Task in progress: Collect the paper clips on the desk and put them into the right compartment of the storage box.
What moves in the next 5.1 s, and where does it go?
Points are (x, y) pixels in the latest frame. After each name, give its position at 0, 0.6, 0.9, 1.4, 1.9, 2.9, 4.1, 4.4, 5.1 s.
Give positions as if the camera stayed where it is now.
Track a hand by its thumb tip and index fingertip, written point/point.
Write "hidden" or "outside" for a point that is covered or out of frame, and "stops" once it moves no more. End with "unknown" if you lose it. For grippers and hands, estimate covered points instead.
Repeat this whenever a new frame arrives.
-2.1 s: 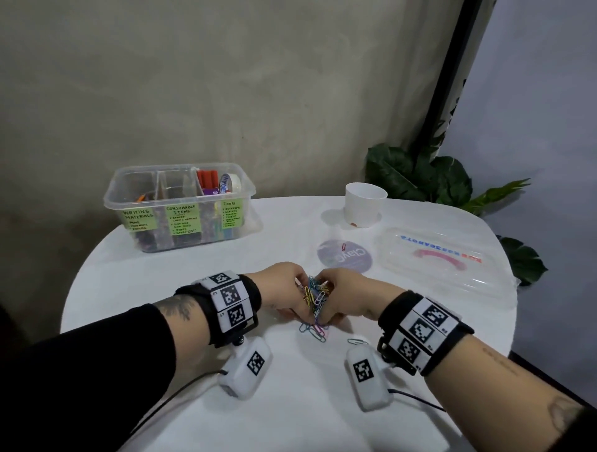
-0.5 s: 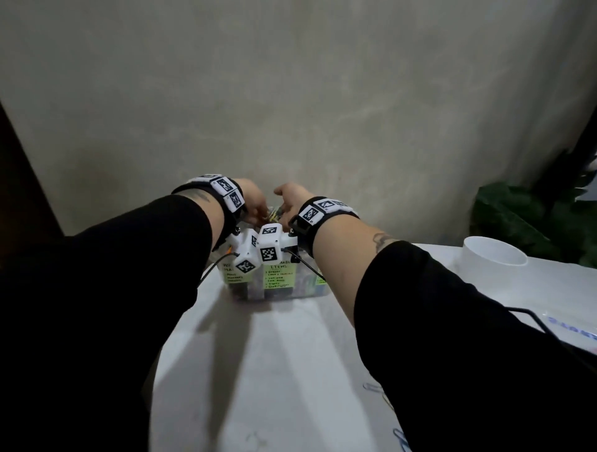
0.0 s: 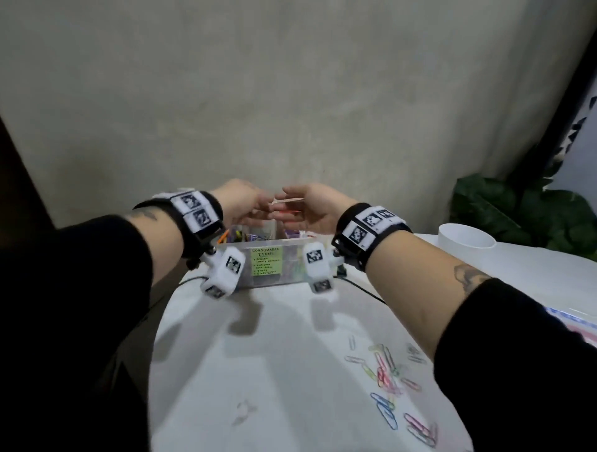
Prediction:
small bunch of colored paper clips: (390, 384) (379, 372) (376, 399) (396, 401) (382, 387) (386, 380) (352, 349) (349, 338) hidden
left hand: (270, 202)/(274, 203) (261, 434)/(281, 380) (359, 437)/(356, 395) outside/(414, 382) outside/(399, 375) outside/(398, 418) (386, 370)/(410, 386) (380, 352)/(374, 382) outside/(383, 434)
right hand: (284, 192)/(275, 200) (393, 421)/(368, 373) (399, 434)/(379, 417) (442, 330)/(439, 331) (483, 419)/(453, 378) outside/(409, 404) (388, 406)/(371, 386) (415, 437)/(406, 405) (415, 429)/(422, 427)

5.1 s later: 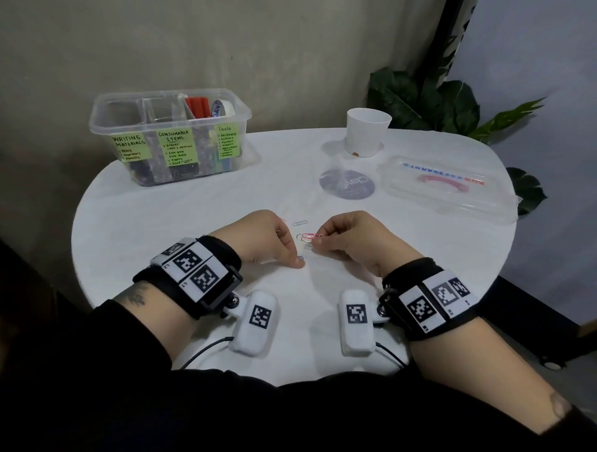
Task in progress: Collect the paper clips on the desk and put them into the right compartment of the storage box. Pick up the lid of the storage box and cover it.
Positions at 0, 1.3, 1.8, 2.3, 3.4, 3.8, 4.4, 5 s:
small bunch of colored paper clips: hidden hidden (218, 210) (153, 156) hidden hidden hidden hidden
clear storage box lid with pink handle: (443, 184) (443, 184) (443, 184) (443, 184) (443, 184) (443, 184) (442, 185) (393, 111)
left hand: (305, 262)/(292, 255) (282, 216)/(276, 215) (227, 202)/(228, 203) (173, 137)/(181, 140) (194, 43)/(197, 51) (342, 113)/(344, 112) (408, 169)/(399, 170) (315, 109)/(321, 81)
right hand: (315, 245)/(319, 243) (303, 227)/(306, 225) (234, 196)/(239, 195) (217, 123)/(205, 115) (234, 111)/(226, 99) (397, 138)/(395, 133) (506, 201)/(507, 204) (518, 78)/(445, 135)

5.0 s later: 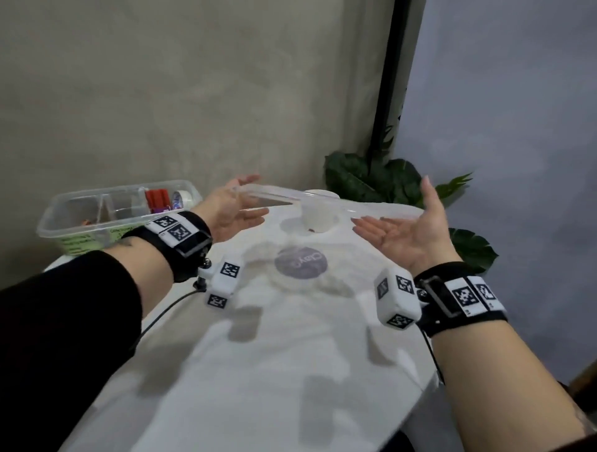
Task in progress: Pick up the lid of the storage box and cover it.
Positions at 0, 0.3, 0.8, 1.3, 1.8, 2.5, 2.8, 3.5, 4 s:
clear storage box lid with pink handle: (328, 201) (238, 188) (120, 185) (130, 200) (134, 203) (127, 203) (129, 202) (134, 210) (133, 209)
left hand: (256, 204)/(261, 180) (166, 181)/(176, 174) (41, 193)/(18, 188) (56, 207)/(41, 201) (54, 214)/(45, 207) (49, 214)/(54, 221) (49, 216)/(54, 224) (122, 188)/(121, 177) (128, 193)/(124, 184)
right hand: (417, 180)/(375, 220) (310, 193)/(299, 190) (194, 191)/(189, 185) (193, 195)/(198, 193) (200, 201)/(210, 189) (130, 203)/(150, 184) (119, 229)/(137, 197) (128, 244)/(141, 201) (125, 237)/(140, 199)

